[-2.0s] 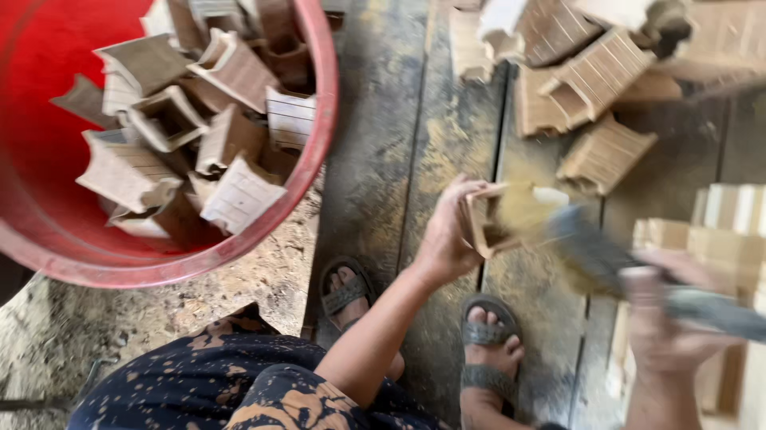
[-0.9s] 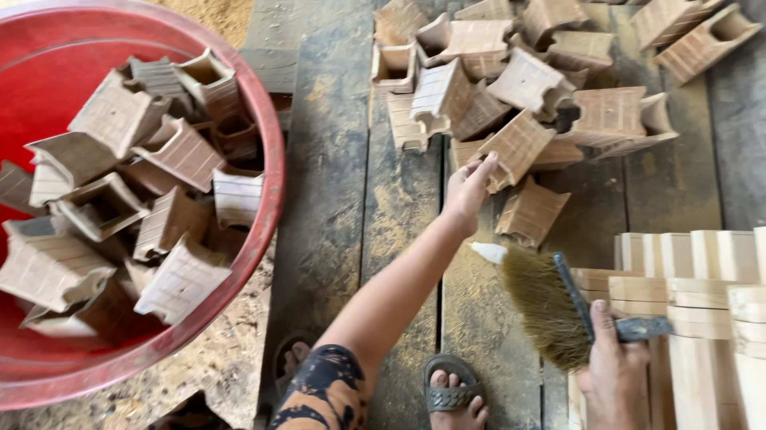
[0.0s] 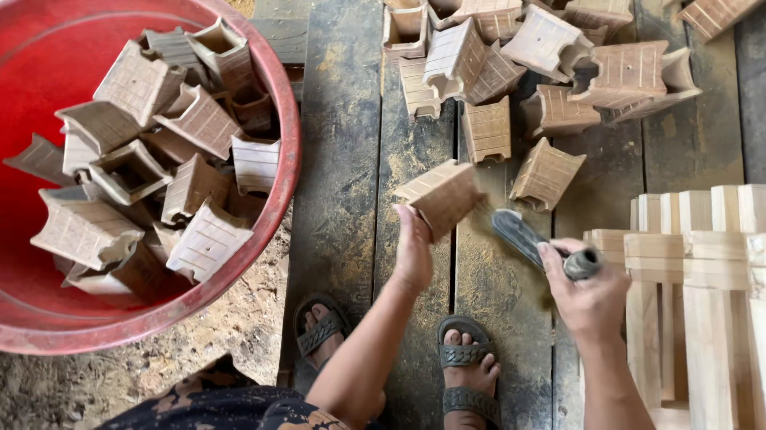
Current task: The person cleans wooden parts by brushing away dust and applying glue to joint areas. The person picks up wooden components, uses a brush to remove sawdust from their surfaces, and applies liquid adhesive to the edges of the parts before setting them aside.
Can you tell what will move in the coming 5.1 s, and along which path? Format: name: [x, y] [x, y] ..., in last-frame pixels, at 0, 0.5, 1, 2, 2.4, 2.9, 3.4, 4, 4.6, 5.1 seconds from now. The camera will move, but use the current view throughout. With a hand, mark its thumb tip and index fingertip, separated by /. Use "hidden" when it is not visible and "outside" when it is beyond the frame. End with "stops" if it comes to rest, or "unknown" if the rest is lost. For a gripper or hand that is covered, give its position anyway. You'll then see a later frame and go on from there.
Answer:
grooved hollow wooden piece: [440, 198] [450, 201] [461, 219] [414, 226] [442, 214] [449, 210] [450, 202] [426, 236] [432, 223] [438, 217]
hand brush with dark handle: [527, 242] [547, 234] [514, 245] [543, 262] [550, 231] [510, 255] [522, 243] [543, 253] [524, 243] [494, 259]
left hand: [398, 211]/[423, 193] [408, 221]/[442, 192] [428, 222]/[428, 206] [363, 225]/[400, 230] [438, 230]/[435, 212] [418, 226]/[439, 205] [410, 226]/[442, 194] [383, 235]/[416, 251] [405, 221]/[412, 220] [414, 222]/[419, 218]
right hand: [549, 253]/[553, 248] [555, 246]/[557, 247] [551, 268]/[548, 248] [557, 264]/[564, 264] [570, 247]/[577, 238] [527, 258]/[533, 251] [538, 256]/[539, 258] [563, 256]/[564, 254] [534, 255]/[543, 249] [516, 265]/[520, 262]

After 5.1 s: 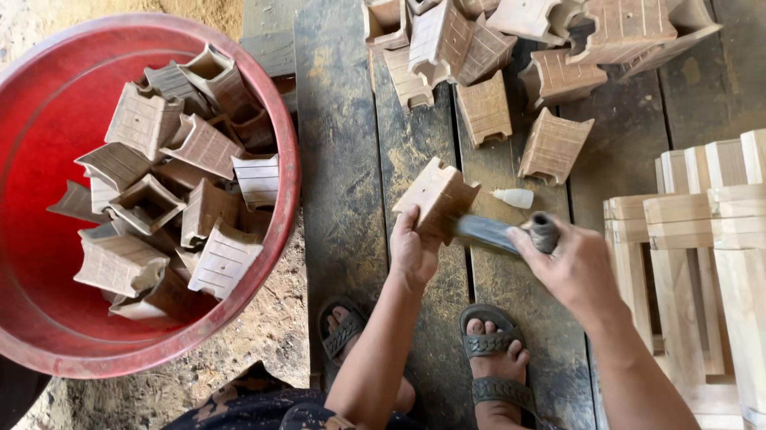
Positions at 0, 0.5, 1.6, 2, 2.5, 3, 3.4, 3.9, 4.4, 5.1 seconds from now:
grooved hollow wooden piece: [437, 199] [429, 194] [437, 241] [434, 230] [445, 222] [431, 207] [414, 214] [410, 213] [419, 213] [419, 201]
hand brush with dark handle: [493, 235] [500, 219] [550, 246] [548, 227] [569, 202] [529, 222] [522, 233] [532, 249] [558, 217] [537, 215]
left hand: [415, 208]/[421, 203] [414, 207]/[416, 197] [425, 243]/[426, 231] [454, 260]/[414, 200] [457, 259]/[417, 192] [435, 254]/[418, 193] [408, 244]/[427, 191] [396, 217]/[417, 212] [411, 217]/[411, 222] [403, 213]/[403, 207]
right hand: [517, 239]/[522, 235] [522, 236]/[531, 234] [568, 242]/[571, 244] [569, 226]/[573, 227] [581, 210]/[588, 220] [594, 220]/[585, 218] [548, 230]/[547, 237] [547, 252]/[560, 262] [583, 224]/[585, 217] [549, 222]/[563, 215]

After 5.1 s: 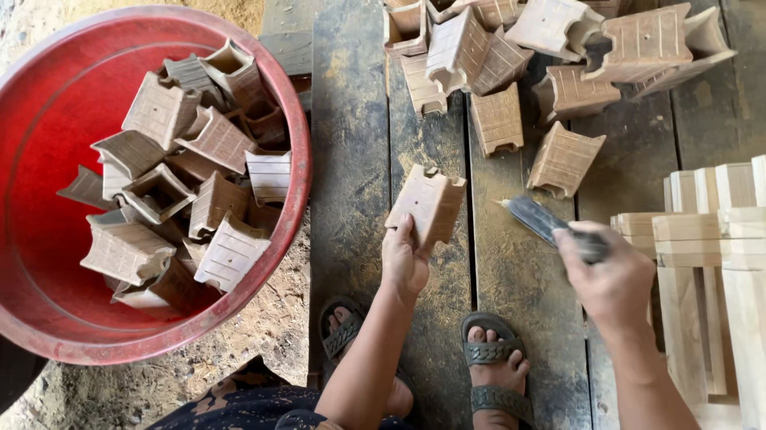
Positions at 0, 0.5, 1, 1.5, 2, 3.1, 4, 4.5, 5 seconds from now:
grooved hollow wooden piece: [427, 207] [435, 195] [468, 232] [453, 238] [430, 238] [432, 220] [436, 224] [426, 229] [434, 237]
hand brush with dark handle: [546, 227] [532, 230] [526, 231] [528, 243] [572, 231] [644, 212] [642, 200] [528, 244] [518, 287]
left hand: [411, 217]/[411, 212] [425, 215]/[426, 205] [431, 229]/[439, 224] [460, 251]/[419, 196] [405, 236]/[424, 213] [441, 256]/[411, 195] [454, 250]/[408, 206] [435, 232]/[387, 230] [451, 247]/[407, 242]
right hand: [558, 234]/[571, 229] [548, 247]/[551, 246] [539, 239]/[542, 231] [562, 265]/[556, 243] [599, 238]/[600, 232] [683, 236]/[684, 229] [677, 217]/[678, 214] [539, 267]/[552, 257] [484, 282]/[496, 245]

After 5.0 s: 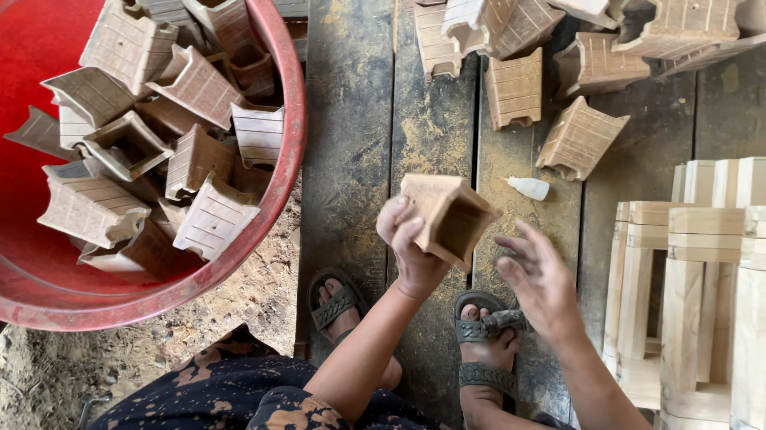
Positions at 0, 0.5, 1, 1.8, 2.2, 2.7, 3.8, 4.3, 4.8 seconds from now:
grooved hollow wooden piece: [448, 219] [453, 271] [390, 202] [383, 194] [387, 196] [423, 209] [367, 178] [373, 183] [384, 187]
left hand: [464, 230]/[419, 223] [433, 290]/[444, 235] [403, 220]/[366, 177] [397, 210]/[358, 171] [401, 211]/[361, 172] [413, 228]/[396, 183] [370, 199]/[335, 162] [374, 204]/[343, 164] [385, 205]/[358, 166]
right hand: [499, 270]/[510, 229] [473, 257]/[465, 232] [403, 263]/[416, 244] [408, 232]/[391, 214] [411, 232]/[413, 217] [458, 186]/[455, 179] [411, 202]/[410, 176] [436, 197]/[434, 184] [433, 187]/[433, 187]

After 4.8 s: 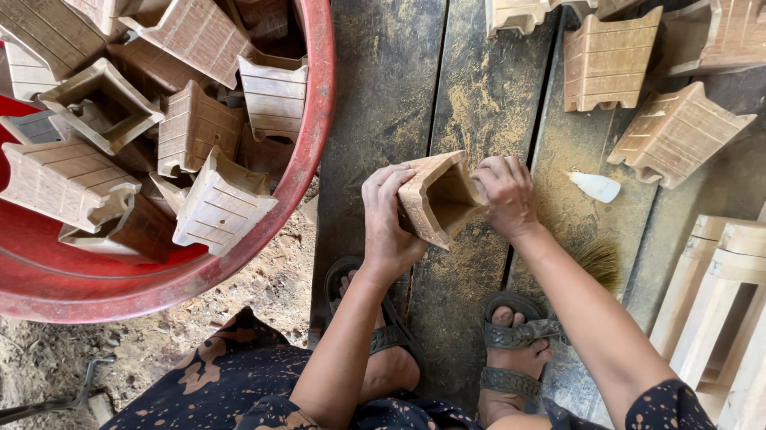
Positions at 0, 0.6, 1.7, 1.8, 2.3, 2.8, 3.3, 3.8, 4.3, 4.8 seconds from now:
grooved hollow wooden piece: [440, 197] [482, 227] [450, 205] [449, 205] [473, 224] [506, 247] [516, 253] [512, 254] [507, 243] [509, 245]
small white glue bottle: [595, 186] [595, 186] [595, 186] [595, 186] [595, 186] [595, 186] [595, 186] [595, 187] [598, 202] [600, 248]
left hand: [436, 214]/[413, 172] [468, 238]/[456, 198] [441, 224]/[423, 184] [441, 222]/[420, 182] [461, 229]/[447, 194] [491, 249]/[486, 216] [493, 263]/[505, 224] [486, 268]/[499, 222] [478, 262]/[490, 213] [477, 266]/[494, 215]
right hand: [478, 177]/[479, 177] [521, 194]/[526, 194] [524, 216]/[531, 208] [510, 219]/[517, 207] [511, 208]/[510, 210] [558, 219]/[555, 217] [551, 223]/[566, 209] [602, 185]/[608, 171] [590, 208]/[605, 200] [619, 246]/[599, 227]

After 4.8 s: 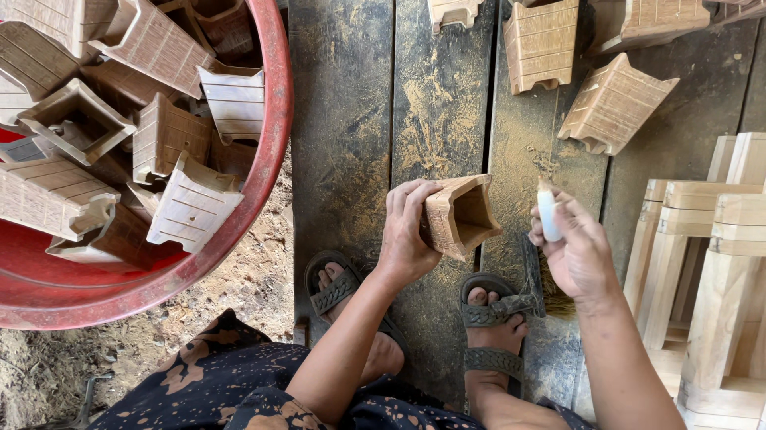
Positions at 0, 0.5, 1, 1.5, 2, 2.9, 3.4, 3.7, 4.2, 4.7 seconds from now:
grooved hollow wooden piece: [460, 215] [467, 217] [471, 219] [470, 220] [469, 221] [424, 217] [440, 227] [414, 220] [422, 227] [445, 218]
hand brush with dark handle: [536, 279] [536, 279] [536, 279] [536, 279] [536, 279] [536, 279] [553, 306] [628, 343] [633, 304] [655, 290]
small white glue bottle: [548, 213] [544, 213] [536, 211] [530, 210] [557, 202] [562, 186] [562, 186] [562, 186] hidden hidden
left hand: [437, 240]/[440, 186] [440, 246]/[447, 187] [442, 249]/[452, 188] [442, 249]/[453, 189] [460, 242]/[447, 189] [392, 224]/[435, 207] [405, 232]/[452, 226] [379, 227]/[431, 220] [397, 233]/[426, 213] [418, 226]/[450, 204]
right hand: [561, 207]/[546, 193] [526, 217]/[550, 201] [519, 212]/[536, 201] [520, 211]/[532, 203] [546, 200]/[567, 190] [530, 309]/[571, 262] [539, 323]/[535, 305] [594, 299]/[617, 273] [603, 236]/[613, 220] [614, 238]/[619, 221]

